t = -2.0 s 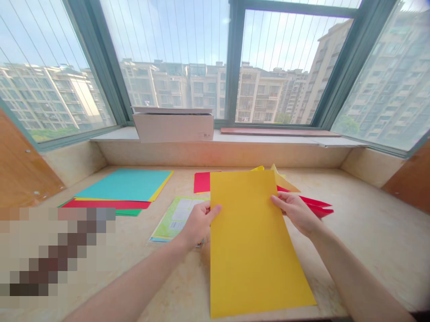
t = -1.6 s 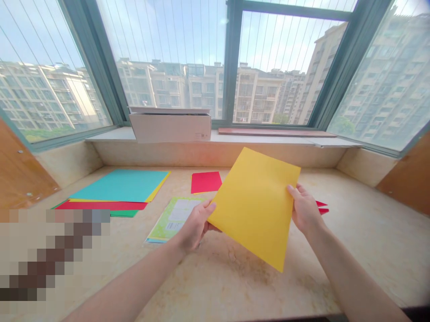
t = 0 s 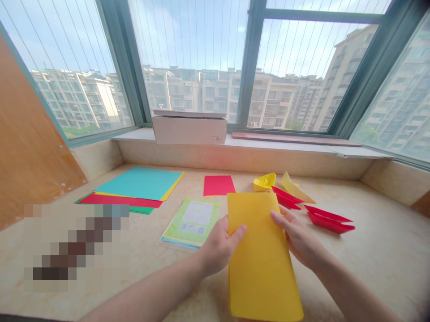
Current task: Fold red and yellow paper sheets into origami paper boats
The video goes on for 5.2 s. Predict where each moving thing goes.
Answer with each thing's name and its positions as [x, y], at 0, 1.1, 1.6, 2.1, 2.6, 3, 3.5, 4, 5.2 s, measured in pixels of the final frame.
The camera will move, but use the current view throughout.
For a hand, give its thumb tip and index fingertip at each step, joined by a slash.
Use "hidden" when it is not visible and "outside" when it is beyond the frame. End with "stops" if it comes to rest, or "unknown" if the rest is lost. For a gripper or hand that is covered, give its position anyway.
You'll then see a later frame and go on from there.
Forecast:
yellow paper sheet: [259, 250] [261, 261] [264, 246] [251, 222] [245, 212] [238, 203] [242, 209] [246, 249] [257, 249]
left hand: [251, 227]/[254, 215] [243, 213]/[243, 226] [258, 233]/[260, 236] [242, 215]/[245, 214] [236, 209]/[238, 207] [231, 204]/[232, 200] [240, 213]/[240, 207] [241, 213]/[247, 216] [244, 216]/[249, 213]
right hand: [271, 213]/[258, 203] [277, 203]/[265, 206] [284, 198]/[273, 200] [271, 205]/[263, 218] [266, 208]/[257, 222] [261, 214]/[259, 234] [266, 229]/[262, 254] [266, 219]/[251, 225] [280, 203]/[263, 207]

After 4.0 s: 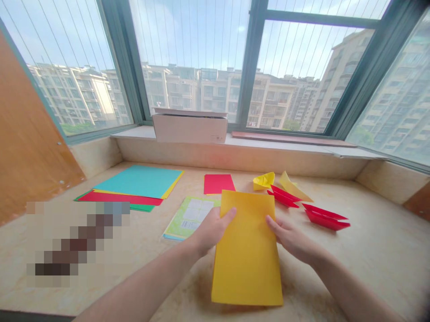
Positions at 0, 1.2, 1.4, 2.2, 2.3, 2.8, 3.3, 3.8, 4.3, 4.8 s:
yellow paper sheet: [247, 245] [258, 245] [258, 246] [254, 215] [256, 213] [260, 218] [262, 225] [261, 232] [255, 215] [240, 220]
left hand: [242, 210]/[248, 213] [246, 213]/[250, 210] [245, 214]/[248, 209] [247, 214]/[253, 216] [250, 218]/[254, 217] [252, 224]/[257, 225] [253, 227]/[258, 228] [247, 215]/[255, 229] [229, 197]/[244, 204] [232, 201]/[235, 211]
right hand: [267, 216]/[251, 222] [280, 201]/[264, 205] [280, 201]/[267, 206] [272, 207]/[259, 210] [273, 205]/[260, 209] [285, 201]/[272, 212] [287, 204]/[268, 206] [277, 217]/[264, 207] [271, 223]/[258, 214] [261, 254]/[245, 223]

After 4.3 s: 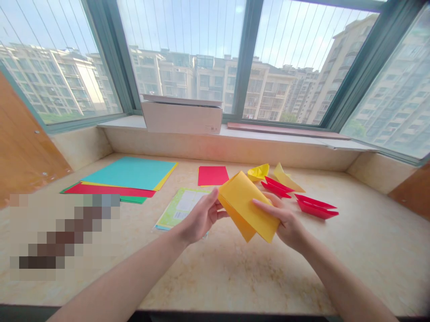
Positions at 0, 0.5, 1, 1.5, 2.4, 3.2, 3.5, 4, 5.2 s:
yellow paper sheet: [247, 206] [232, 211] [240, 224] [249, 233] [243, 219] [254, 203] [248, 196] [255, 204] [267, 235]
left hand: [221, 189]/[237, 196] [224, 192]/[228, 203] [231, 195]/[235, 210] [244, 204]/[243, 206] [227, 193]/[230, 194] [251, 222]/[248, 245] [244, 212]/[244, 239] [252, 227]/[241, 251] [258, 267]/[244, 270]
right hand: [263, 214]/[250, 205] [252, 243]/[237, 213] [253, 208]/[242, 202] [266, 198]/[257, 215] [257, 207]/[248, 225] [262, 216]/[264, 241] [265, 226]/[270, 258] [268, 221]/[273, 256] unknown

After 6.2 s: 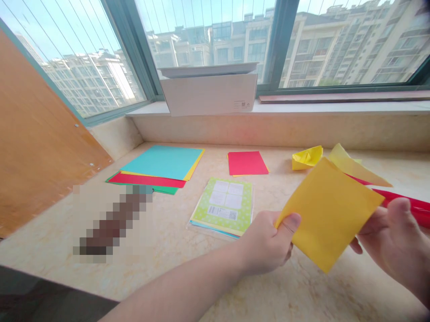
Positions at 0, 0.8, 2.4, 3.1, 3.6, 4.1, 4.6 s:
yellow paper sheet: [329, 213] [309, 187] [330, 210] [337, 239] [332, 238] [317, 204] [302, 187]
left hand: [304, 214]/[302, 238] [293, 202]/[285, 210] [322, 245]/[330, 235] [324, 284]/[321, 261] [313, 274]/[312, 258] [298, 210]/[291, 218] [295, 206]/[298, 233]
right hand: [385, 205]/[332, 214] [316, 216]/[314, 247] [362, 233]/[345, 262] unknown

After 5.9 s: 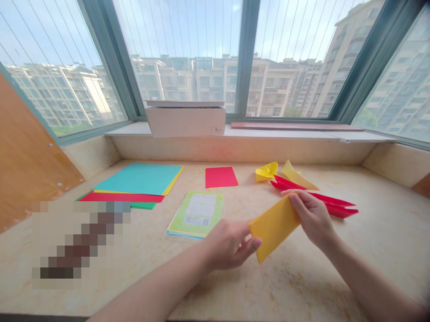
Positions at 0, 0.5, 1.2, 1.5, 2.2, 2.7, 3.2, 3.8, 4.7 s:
yellow paper sheet: [275, 225] [276, 231] [276, 232] [275, 232] [265, 228] [270, 228] [274, 211] [269, 215] [252, 212]
left hand: [260, 240]/[251, 249] [271, 264]/[273, 221] [272, 271]/[275, 229] [273, 271]/[275, 231] [272, 264]/[273, 229] [270, 260]/[263, 242] [251, 221]/[251, 213] [242, 222]/[245, 220] [250, 215]/[252, 200]
right hand: [289, 194]/[282, 200] [288, 197]/[281, 199] [289, 199]/[279, 194] [291, 198]/[277, 192] [270, 212]/[267, 189] unknown

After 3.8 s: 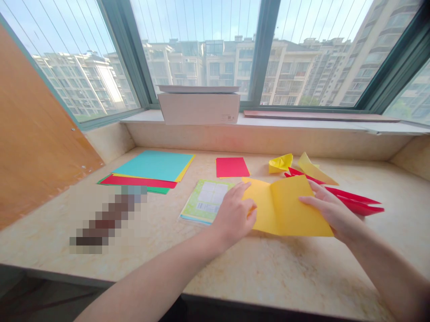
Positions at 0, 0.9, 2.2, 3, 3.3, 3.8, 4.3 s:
yellow paper sheet: [282, 207] [265, 203] [273, 195] [269, 191] stops
left hand: [254, 212]/[256, 210] [263, 205]/[265, 191] [272, 208]/[278, 226] [272, 209]/[276, 219] [272, 211]/[278, 219] [273, 209]/[273, 222] [273, 210]/[273, 221]
right hand: [296, 195]/[293, 178] [290, 204]/[274, 188] [291, 201]/[284, 224] [282, 213]/[298, 253] [284, 215]/[290, 252] [282, 212]/[284, 240] [283, 211]/[285, 237]

